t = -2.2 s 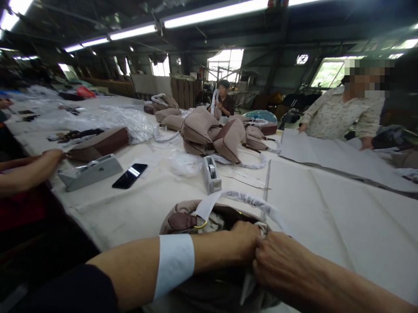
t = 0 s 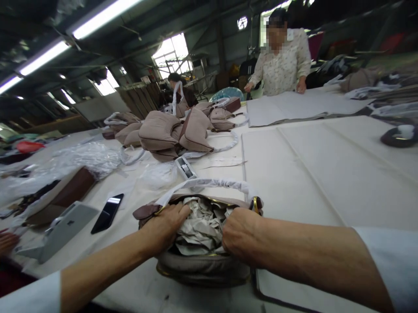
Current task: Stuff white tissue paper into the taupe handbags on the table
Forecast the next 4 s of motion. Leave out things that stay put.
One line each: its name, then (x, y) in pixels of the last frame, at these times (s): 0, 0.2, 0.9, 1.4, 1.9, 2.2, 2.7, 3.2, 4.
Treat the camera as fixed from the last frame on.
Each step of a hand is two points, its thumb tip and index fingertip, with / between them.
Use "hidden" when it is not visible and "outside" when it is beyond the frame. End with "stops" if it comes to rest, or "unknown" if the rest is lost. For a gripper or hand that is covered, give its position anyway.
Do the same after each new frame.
taupe handbag with wrapped handle: (202, 248) (200, 248) (195, 265) (205, 257) (215, 252) (208, 251) (211, 250) (208, 249) (203, 250)
crumpled white tissue paper: (199, 229) (198, 233) (190, 249) (209, 238) (214, 230) (186, 236) (169, 229) stops
left hand: (173, 222)/(185, 217) (168, 232)/(179, 234) unknown

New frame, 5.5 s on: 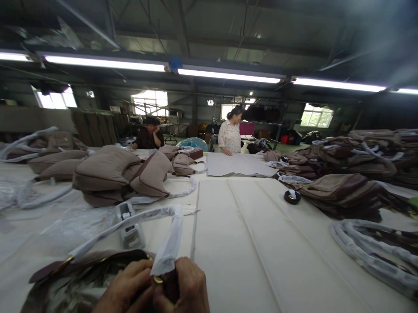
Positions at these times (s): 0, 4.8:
right hand: (159, 282)/(167, 279) (374, 265)/(365, 256)

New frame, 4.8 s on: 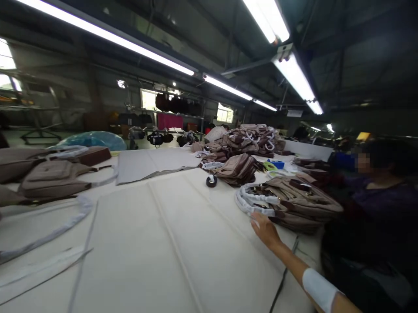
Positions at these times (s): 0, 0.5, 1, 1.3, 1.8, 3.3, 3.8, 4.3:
taupe handbag with front pocket: (304, 198) (302, 195) outside hidden hidden hidden hidden hidden
coiled dark strap: (300, 185) (300, 185) outside hidden outside hidden hidden hidden
flat white tissue paper sheet: (173, 243) (173, 243) (173, 243) (173, 243) (173, 243) (173, 243) (173, 243) (163, 260)
right hand: (254, 218)/(251, 213) (283, 195)/(282, 194) outside outside outside outside outside outside

